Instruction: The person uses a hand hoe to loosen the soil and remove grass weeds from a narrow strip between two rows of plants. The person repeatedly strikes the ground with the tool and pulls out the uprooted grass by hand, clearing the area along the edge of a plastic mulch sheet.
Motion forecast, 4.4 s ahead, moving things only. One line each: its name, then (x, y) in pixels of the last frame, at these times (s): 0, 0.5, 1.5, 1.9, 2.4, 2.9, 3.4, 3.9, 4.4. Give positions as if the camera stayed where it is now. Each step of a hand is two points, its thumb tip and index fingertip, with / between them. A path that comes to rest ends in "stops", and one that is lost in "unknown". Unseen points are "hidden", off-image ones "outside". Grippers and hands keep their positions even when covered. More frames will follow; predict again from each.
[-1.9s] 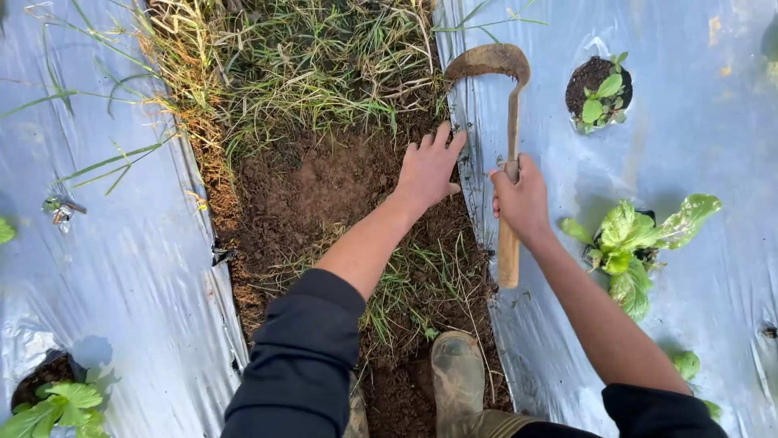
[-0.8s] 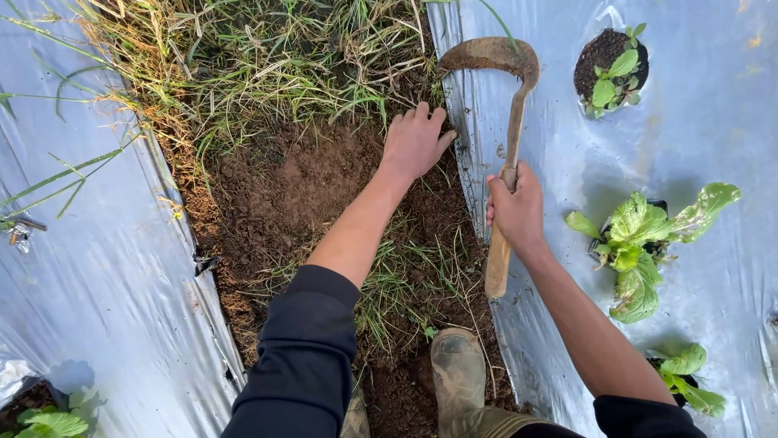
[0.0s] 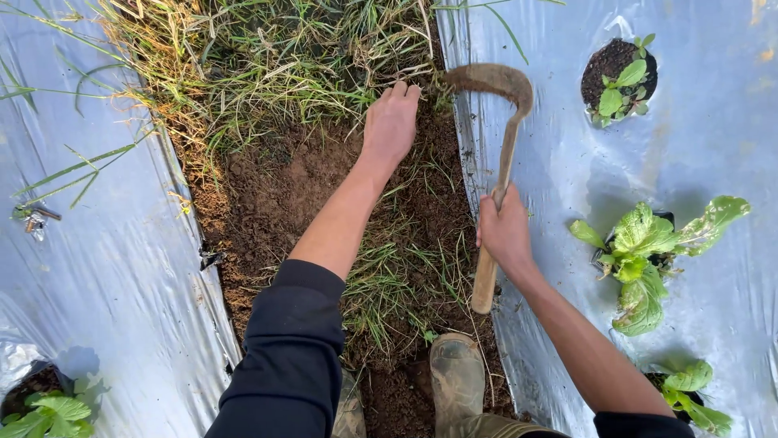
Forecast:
curved hand hoe with wooden handle: (507, 156) (502, 172) (531, 164) (489, 163) (505, 145) (492, 176) (496, 199) (487, 192) (481, 181)
left hand: (407, 108)/(414, 98) (418, 111)/(421, 80) (414, 142)/(421, 136) (436, 108)/(418, 73) (412, 119)/(417, 112) (414, 115)/(418, 108) (408, 127)/(403, 140) (404, 155)/(390, 161) (397, 178)/(377, 185)
right hand: (487, 198)/(483, 204) (482, 212)/(483, 218) (505, 217)/(500, 225) (467, 200)/(473, 208) (481, 187)/(476, 189) (475, 217)/(470, 218) (476, 239)/(472, 242) (469, 229)/(463, 234) (464, 222)/(460, 220)

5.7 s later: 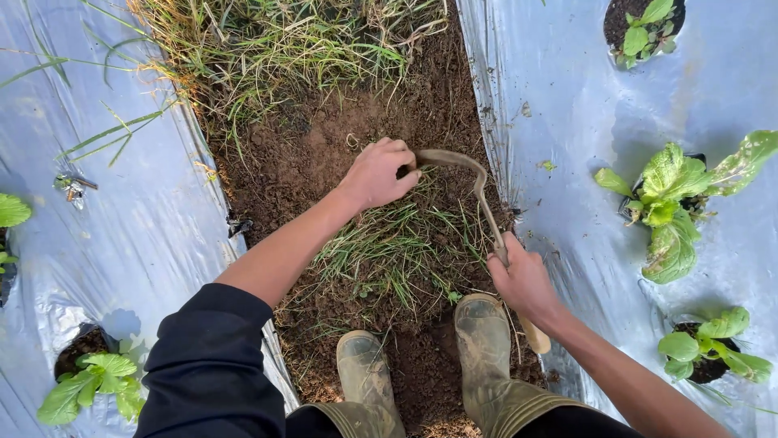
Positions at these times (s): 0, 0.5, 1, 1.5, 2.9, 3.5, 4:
curved hand hoe with wooden handle: (491, 223) (506, 118) (473, 167) (526, 108) (479, 135) (490, 129) (485, 120)
left hand: (418, 176)/(412, 177) (425, 177)/(437, 149) (416, 118)/(427, 83) (444, 123)/(439, 98) (390, 91)/(390, 89) (384, 113)/(379, 123) (383, 129)/(378, 139)
right hand: (493, 257)/(495, 259) (483, 155)/(488, 153) (460, 205)/(462, 206) (491, 145)/(492, 148) (463, 168)/(455, 175) (473, 160)/(468, 178) (469, 147)/(466, 166)

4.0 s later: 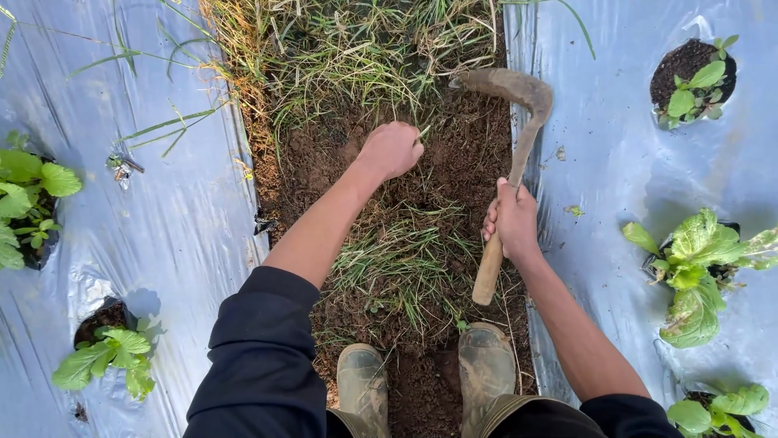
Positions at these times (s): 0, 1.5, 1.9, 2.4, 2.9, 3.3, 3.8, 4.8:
curved hand hoe with wooden handle: (520, 156) (496, 219) (534, 172) (521, 214) (508, 176) (497, 170) (487, 173) (482, 208)
left hand: (416, 149)/(410, 158) (413, 150)/(407, 157) (395, 162)/(383, 172) (361, 164)/(341, 162) (385, 160)/(385, 136) (389, 160)/(388, 133) (388, 160)/(387, 133) (404, 195)/(407, 186)
right hand: (501, 180)/(495, 198) (483, 240)/(474, 253) (509, 198)/(502, 208) (501, 236)/(491, 246) (493, 194)/(489, 212) (482, 189)/(479, 207) (475, 192)/(473, 209) (473, 229)/(465, 243)

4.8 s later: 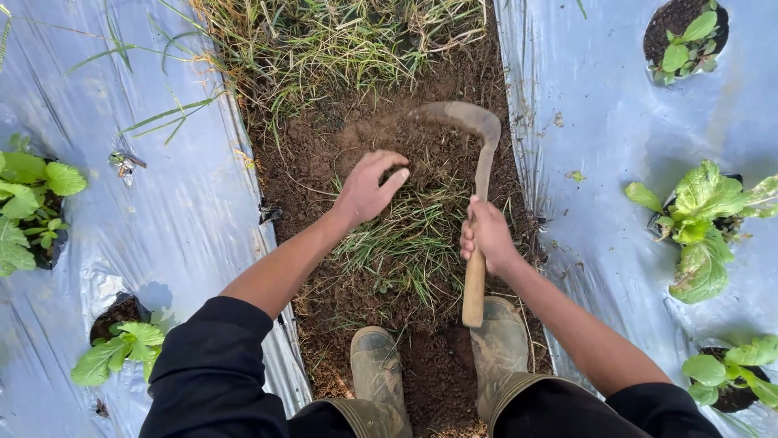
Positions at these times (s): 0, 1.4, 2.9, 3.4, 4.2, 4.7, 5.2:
curved hand hoe with wooden handle: (483, 179) (491, 131) (468, 125) (469, 130) (468, 126) (463, 124) (465, 150)
left hand: (404, 171)/(407, 163) (403, 152)/(387, 119) (397, 161)/(387, 122) (396, 161)/(384, 123) (395, 162)/(386, 123) (395, 163)/(387, 122) (373, 131)/(356, 107)
right hand: (476, 200)/(468, 215) (478, 163)/(472, 163) (462, 153)/(454, 161) (464, 160)/(457, 166) (461, 153)/(454, 160) (460, 149)/(452, 158) (462, 174)/(458, 182)

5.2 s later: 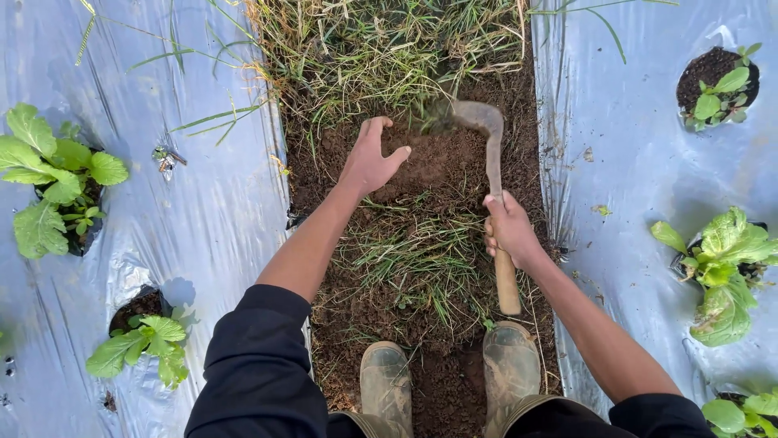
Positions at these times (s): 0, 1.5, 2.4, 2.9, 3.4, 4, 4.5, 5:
curved hand hoe with wooden handle: (494, 175) (549, 151) (523, 155) (509, 193) (535, 179) (528, 189) (496, 144) (502, 151)
left hand: (408, 151)/(393, 126) (432, 218)/(433, 198) (434, 211)/(434, 197) (427, 192)/(425, 177) (448, 216)/(436, 191) (442, 181)/(429, 157) (439, 195)/(434, 174) (390, 127)/(382, 99)
right hand: (489, 198)/(484, 206) (531, 183)/(528, 177) (513, 182)/(517, 179) (501, 217)/(495, 217) (524, 207)/(518, 209) (522, 218)/(517, 220) (485, 169)/(480, 174) (489, 176)/(485, 180)

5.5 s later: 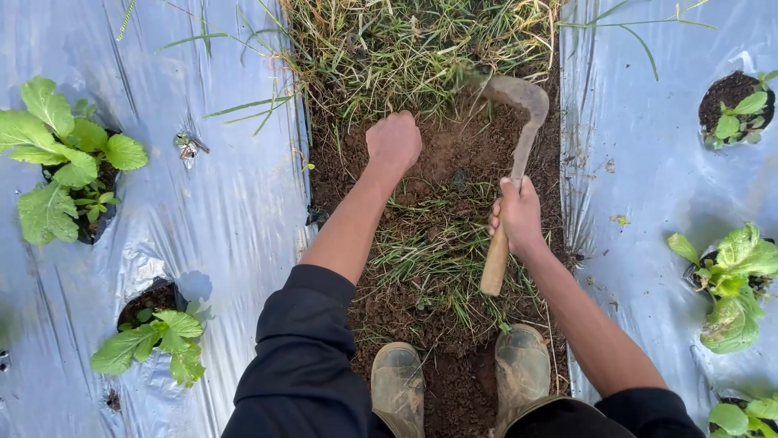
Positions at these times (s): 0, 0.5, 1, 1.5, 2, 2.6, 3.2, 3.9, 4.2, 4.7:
curved hand hoe with wooden handle: (520, 156) (549, 148) (547, 145) (540, 142) (547, 152) (551, 132) (559, 145) (534, 172) (554, 153) (550, 137)
left hand: (410, 133)/(405, 132) (410, 134)/(403, 132) (431, 123)/(454, 88) (429, 117)/(426, 116) (423, 126)/(420, 117) (456, 112)/(442, 109) (444, 108)/(448, 111) (429, 145)/(432, 141) (433, 151)/(426, 141) (435, 130)/(411, 134)
right hand: (504, 182)/(500, 183) (533, 177)/(530, 176) (530, 174)/(528, 177) (532, 172)/(526, 172) (539, 188)/(533, 190) (537, 170)/(535, 168) (544, 180)/(540, 176) (527, 203)/(519, 201) (540, 189)/(538, 188) (524, 173)/(526, 169)

